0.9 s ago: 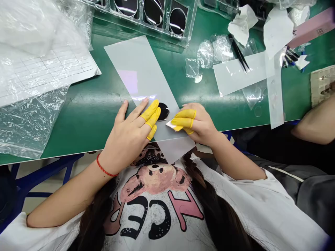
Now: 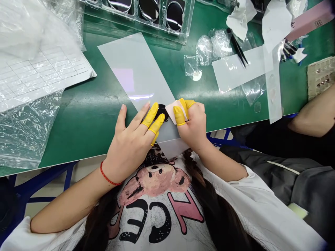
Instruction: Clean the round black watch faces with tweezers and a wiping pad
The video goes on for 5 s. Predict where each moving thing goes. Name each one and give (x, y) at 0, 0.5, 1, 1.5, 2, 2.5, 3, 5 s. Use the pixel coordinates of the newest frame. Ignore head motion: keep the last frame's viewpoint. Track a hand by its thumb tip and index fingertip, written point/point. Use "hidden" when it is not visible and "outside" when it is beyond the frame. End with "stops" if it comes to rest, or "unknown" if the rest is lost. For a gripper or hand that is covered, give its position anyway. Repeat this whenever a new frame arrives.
round black watch face: (161, 113) (162, 117) (163, 116) outside hidden hidden hidden hidden
round black watch face: hidden hidden outside outside outside hidden (164, 106) (145, 114)
white pad with yellow edge: (174, 112) (166, 106) (176, 102) (192, 100) stops
left hand: (155, 133)/(166, 118) (164, 127)/(153, 97) (160, 122)/(160, 91) outside unknown
right hand: (174, 110)/(176, 114) (169, 105)/(172, 113) (185, 100)/(184, 106) (211, 111)/(217, 102) unknown

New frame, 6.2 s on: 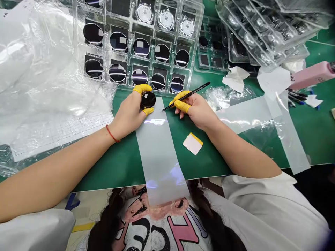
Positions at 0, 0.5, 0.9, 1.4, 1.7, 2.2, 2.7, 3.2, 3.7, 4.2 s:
round black watch face: (148, 100) (147, 99) (147, 101) (151, 126) (153, 130) (152, 131) (153, 134) (153, 135) (151, 135) (151, 138)
black tweezers: (187, 96) (184, 96) (199, 97) (245, 116) (217, 115) (212, 109) (211, 109) (210, 109) (236, 100) (236, 100)
left hand: (148, 110)/(149, 91) (149, 110)/(152, 93) (149, 110)/(151, 92) (159, 134)/(158, 112) (162, 139)/(162, 119) (160, 141)/(161, 120) (161, 143)/(164, 122) (160, 144)/(163, 123) (155, 145)/(158, 127) (141, 24)/(149, 1)
right hand: (168, 102)/(175, 101) (167, 103)/(174, 102) (177, 106)/(181, 105) (210, 120)/(211, 117) (195, 124)/(192, 122) (193, 115)/(194, 115) (192, 114)/(193, 114) (190, 114)/(190, 113) (208, 104)/(209, 98) (220, 95)/(205, 103)

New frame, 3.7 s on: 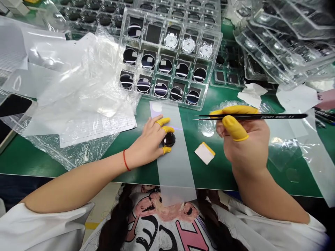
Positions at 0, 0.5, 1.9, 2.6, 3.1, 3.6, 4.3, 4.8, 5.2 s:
round black watch face: (169, 139) (172, 147) stops
round black watch face: (171, 42) (171, 42) (173, 132) (175, 141) (176, 135) (176, 138) (172, 132) (169, 129) (168, 130)
black tweezers: (250, 116) (247, 116) (224, 106) (190, 156) (220, 116) (268, 89) (167, 151) (175, 153) (173, 157)
crumpled white wiping cloth: (252, 95) (252, 95) (252, 95) (252, 95) (252, 95) (254, 93) (167, 127) (170, 125) (170, 129)
left hand: (169, 150)/(174, 133) (168, 50)/(177, 34) (180, 146)/(175, 120) (181, 153)/(181, 133) (178, 151)/(179, 126) (181, 152)/(178, 129) (178, 150)/(171, 135) (170, 142)/(171, 121) (170, 143)/(173, 125)
right hand: (224, 117)/(225, 112) (236, 111)/(221, 116) (219, 112)/(226, 105) (177, 149)/(173, 144) (201, 120)/(198, 121) (257, 93)/(267, 91) (167, 144)/(159, 142) (170, 136)/(161, 133) (172, 139)/(162, 136)

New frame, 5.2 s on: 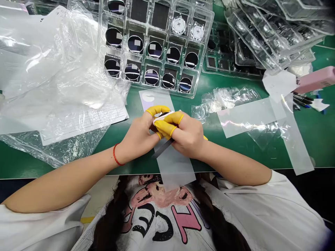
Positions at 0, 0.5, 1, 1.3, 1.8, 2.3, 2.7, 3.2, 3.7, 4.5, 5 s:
round black watch face: (161, 119) (158, 111) (140, 89) (151, 101) (155, 107) (160, 112) (164, 117) (159, 118) (163, 120) (161, 118) (160, 117)
black tweezers: (167, 144) (186, 127) (202, 102) (211, 88) (188, 95) (184, 94) (184, 95) (221, 94) (215, 105) (213, 104) (212, 103)
crumpled white wiping cloth: (163, 117) (180, 106) (200, 88) stops
left hand: (164, 131)/(166, 114) (169, 124)/(159, 102) (154, 101)/(140, 79) (151, 113)/(151, 95) (154, 124)/(164, 116) (160, 122)/(170, 120) (164, 120)/(170, 124) (159, 123)/(165, 115) (167, 131)/(166, 111) (164, 130)/(164, 109) (164, 129)/(163, 108)
right hand: (166, 127)/(156, 125) (178, 115)/(169, 111) unknown

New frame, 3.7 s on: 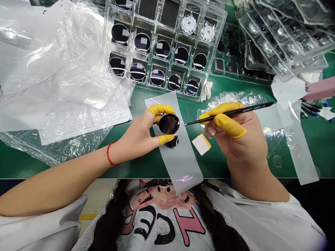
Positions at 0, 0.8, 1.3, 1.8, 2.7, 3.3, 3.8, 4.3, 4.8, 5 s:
round black watch face: (169, 124) (167, 122) (167, 121) (165, 120) (166, 121) (167, 121) (165, 119) (159, 119) stops
round black watch face: (189, 24) (189, 24) (189, 24) (189, 24) (189, 24) (189, 24) (189, 24) (189, 24) (194, 21) (199, 88)
black tweezers: (230, 114) (227, 111) (225, 110) (226, 111) (224, 110) (223, 110) (242, 107) (250, 92) (236, 95) (221, 102)
left hand: (172, 136)/(173, 115) (169, 135)/(171, 113) (169, 133)/(171, 111) (166, 131)/(168, 109) (168, 133)/(170, 110) (167, 133)/(170, 110) (165, 130)/(168, 110) (166, 53)/(175, 37) (192, 27)/(198, 19) (201, 82)/(205, 84)
right hand: (217, 116)/(215, 122) (213, 113)/(211, 120) (212, 111)/(209, 115) (212, 111)/(208, 116) (208, 111)/(207, 115) (207, 113)/(208, 114) (222, 105)/(218, 105) (267, 75)/(238, 90) (224, 84)/(219, 87) (210, 96)/(205, 103)

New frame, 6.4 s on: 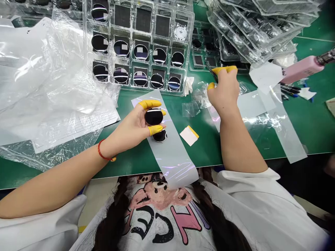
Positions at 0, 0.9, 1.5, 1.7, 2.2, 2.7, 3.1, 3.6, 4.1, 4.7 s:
round black watch face: (154, 116) (156, 114) (158, 116) (154, 112) (156, 125) (156, 117) (156, 126) (158, 124) (158, 120) (151, 111)
black tweezers: (217, 75) (174, 124) (173, 137) (181, 122) (166, 142) (179, 134) (169, 142) (173, 139) (177, 132) (178, 137)
crumpled white wiping cloth: (188, 85) (163, 111) (160, 124) (171, 106) (155, 125) (165, 120) (157, 125) (163, 121) (165, 113) (165, 117)
left hand: (162, 127)/(161, 106) (163, 127)/(160, 105) (164, 130)/(161, 107) (162, 126)/(158, 102) (163, 136)/(166, 117) (162, 131)/(161, 108) (162, 139)/(167, 123) (163, 136)/(167, 119) (163, 133)/(163, 111) (161, 122)/(155, 100)
right hand: (206, 87)/(209, 78) (169, 118)/(158, 112) (165, 128)/(157, 126) (176, 112)/(167, 109) (159, 132)/(152, 129) (170, 124)/(163, 123) (159, 127)/(157, 127) (162, 124)/(159, 122) (169, 120)/(160, 118) (169, 122)/(161, 118)

